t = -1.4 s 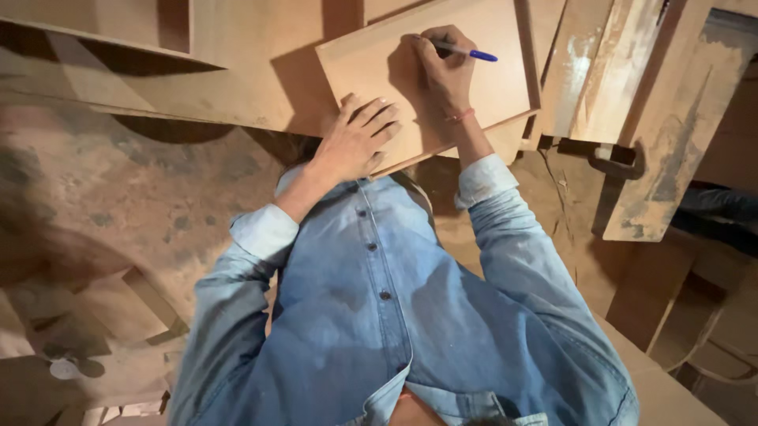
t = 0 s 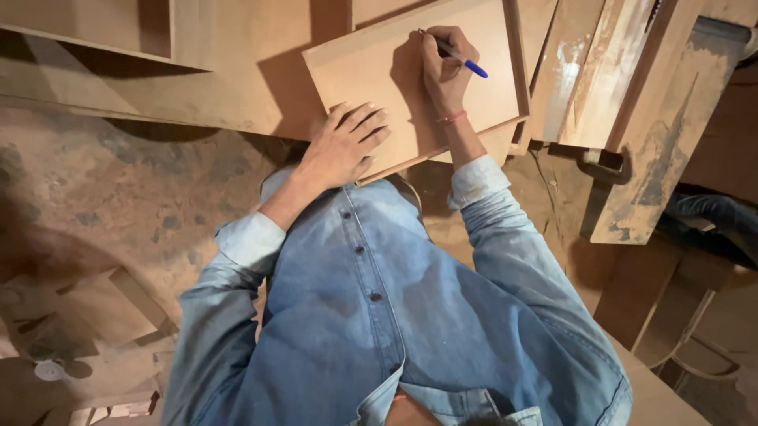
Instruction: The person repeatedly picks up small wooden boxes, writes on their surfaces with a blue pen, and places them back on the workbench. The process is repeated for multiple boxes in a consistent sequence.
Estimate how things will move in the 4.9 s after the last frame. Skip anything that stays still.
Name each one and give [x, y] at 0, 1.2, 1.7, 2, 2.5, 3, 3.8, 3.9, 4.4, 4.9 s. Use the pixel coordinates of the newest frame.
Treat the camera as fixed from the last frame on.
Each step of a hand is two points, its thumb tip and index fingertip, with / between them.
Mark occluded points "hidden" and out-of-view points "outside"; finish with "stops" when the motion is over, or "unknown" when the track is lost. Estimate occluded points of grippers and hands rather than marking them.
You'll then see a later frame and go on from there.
blue ballpoint pen: [456, 54] [522, 82] [484, 94] [467, 107] [196, 126] outside [203, 71] [226, 49] [247, 26] [237, 21]
shallow wooden box lid: [415, 83] [360, 20] outside outside outside [89, 284] outside outside outside outside
open rectangular wooden box: [95, 24] [95, 24] [95, 24] [95, 24] [95, 24] [95, 24] outside outside outside outside
left hand: [370, 162]/[388, 131] [261, 95]/[220, 62] outside outside [76, 274]/[74, 284] [180, 312]/[180, 322] [3, 72]/outside [2, 58]/outside outside outside
right hand: [429, 39]/[430, 38] [507, 48]/[507, 38] [463, 49]/[455, 40] [451, 63]/[441, 55] [169, 138]/[141, 107] outside [178, 66]/[182, 61] [201, 46]/[213, 39] [235, 32]/[235, 16] [239, 26]/[230, 7]

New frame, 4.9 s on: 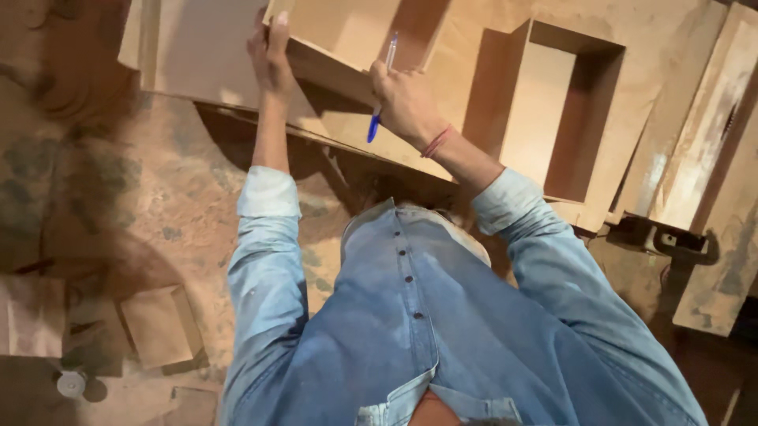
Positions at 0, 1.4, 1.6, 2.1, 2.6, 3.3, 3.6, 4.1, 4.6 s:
blue ballpoint pen: [383, 89] [404, 95] [403, 98] [455, 103] [553, 143] [486, 110] [487, 110] [495, 106] [494, 109]
open rectangular wooden box: [559, 116] [559, 116] [559, 116] [559, 116] [508, 115] [480, 132] stops
open rectangular wooden box: [361, 26] [367, 9] [370, 9] [288, 83] stops
left hand: [278, 26]/[281, 5] [265, 31]/[278, 21] [267, 31]/[280, 21] [254, 75]/[225, 59] [440, 173]/[430, 145] [404, 120]/[400, 105] stops
right hand: [382, 93]/[381, 79] [394, 103]/[398, 91] [391, 104]/[397, 92] [434, 95]/[461, 66] [551, 138]/[555, 140] [464, 106]/[463, 109] [464, 108]/[464, 109] [470, 105]/[473, 106] [470, 105]/[473, 108]

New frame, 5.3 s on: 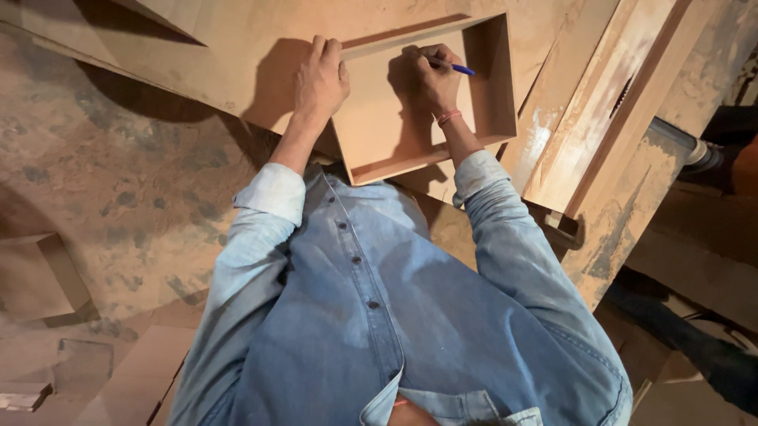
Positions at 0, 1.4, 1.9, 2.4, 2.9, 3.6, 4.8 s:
blue ballpoint pen: [447, 64] [421, 69] [435, 70] [526, 104] [585, 100] [424, 107] hidden
open rectangular wooden box: [422, 99] [421, 102] [420, 103] [418, 86] [349, 20] outside outside
left hand: [341, 66]/[335, 51] [341, 65]/[335, 48] [338, 69]/[328, 45] [337, 93]/[322, 69] [237, 138]/[180, 94] outside outside
right hand: [418, 58]/[422, 58] [393, 65]/[396, 67] [408, 62]/[409, 63] [513, 88]/[527, 95] [579, 60]/[576, 35] [394, 76]/[395, 57] outside

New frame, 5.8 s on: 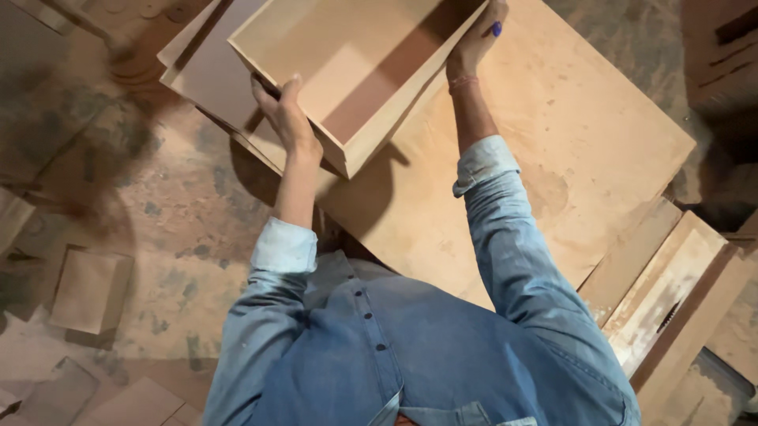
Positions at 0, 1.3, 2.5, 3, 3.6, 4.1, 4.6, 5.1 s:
blue ballpoint pen: [496, 26] [501, 111] hidden hidden [564, 268] [488, 289] [539, 344] [540, 312]
open rectangular wooden box: [355, 53] [398, 73] [350, 135] stops
shallow wooden box lid: hidden hidden hidden hidden [517, 176] [470, 220] [519, 228] [475, 244]
open rectangular wooden box: hidden hidden hidden hidden [518, 230] [523, 221] [528, 212] [528, 212]
left hand: [295, 78]/[252, 75] [285, 150]/[287, 147] [204, 168]/[189, 173] [234, 160]/[222, 159] [412, 214]/[410, 204] [431, 242]/[420, 215] [464, 268]/[501, 250] [437, 306]/[463, 292]
right hand: [492, 1]/[481, 1] [505, 87]/[494, 98] unknown

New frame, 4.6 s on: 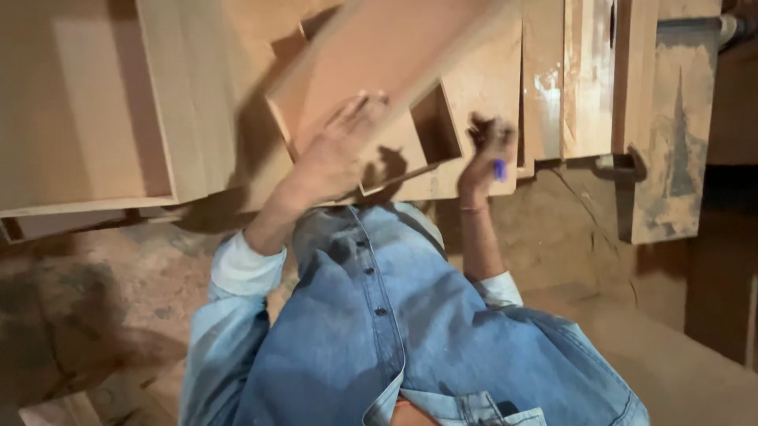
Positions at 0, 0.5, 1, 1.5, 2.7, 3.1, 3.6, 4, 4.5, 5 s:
blue ballpoint pen: [500, 154] [480, 124] [426, 82] [430, 80] [458, 88] [514, 133] [530, 106] [459, 84] [387, 101] [367, 123]
shallow wooden box lid: [379, 65] [383, 105] [399, 108] [397, 107] [396, 108] [389, 116] [322, 121] [29, 327] [25, 216] [15, 144]
left hand: [362, 152]/[379, 105] [392, 191]/[405, 160] [394, 189]/[413, 169] [394, 188]/[412, 173] [385, 180]/[394, 154] [325, 131]/[310, 120] [250, 202]/[237, 191] [21, 383]/[13, 399] [38, 252]/[23, 274] [28, 199]/[14, 218]
right hand: [495, 125]/[492, 121] [471, 100]/[465, 93] [389, 76]/[390, 74] [401, 70]/[402, 68] [436, 68]/[436, 62] [499, 108]/[496, 106] [510, 70]/[499, 62] [438, 58]/[424, 49] [362, 80]/[352, 73] [335, 97]/[332, 90]

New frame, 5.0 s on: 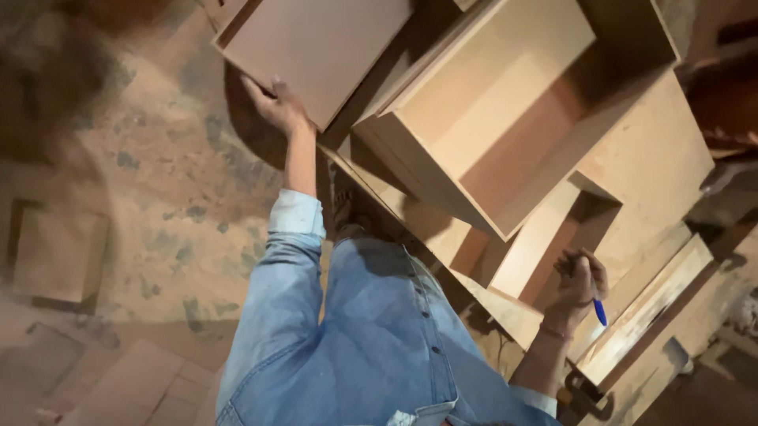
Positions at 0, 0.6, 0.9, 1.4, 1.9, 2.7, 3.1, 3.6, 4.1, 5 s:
blue ballpoint pen: [595, 296] [550, 289] [521, 276] [505, 277] [509, 269] [544, 281] [571, 275] [587, 332] [570, 256] [558, 235]
shallow wooden box lid: [320, 41] [312, 37] [321, 35] [323, 28] [322, 21] [293, 23] hidden hidden hidden hidden
open rectangular wooden box: [554, 243] [554, 243] [554, 243] [554, 243] [554, 243] [554, 243] [523, 224] [491, 231] [523, 253] [532, 246]
left hand: [277, 77]/[243, 74] [275, 77]/[233, 64] [281, 76]/[238, 59] [427, 47]/outside [377, 54]/[381, 28] [323, 92]/[312, 79] [440, 216]/[433, 196] [466, 200]/[478, 187] [491, 210]/[512, 202] [492, 213]/[506, 208]
right hand: [587, 259]/[585, 251] [540, 260]/[541, 256] [528, 251]/[528, 253] [502, 245]/[508, 253] [509, 247]/[511, 251] [547, 259]/[557, 257] [571, 258]/[577, 258] [597, 309]/[578, 301] [560, 242]/[557, 237] [540, 222]/[542, 223]

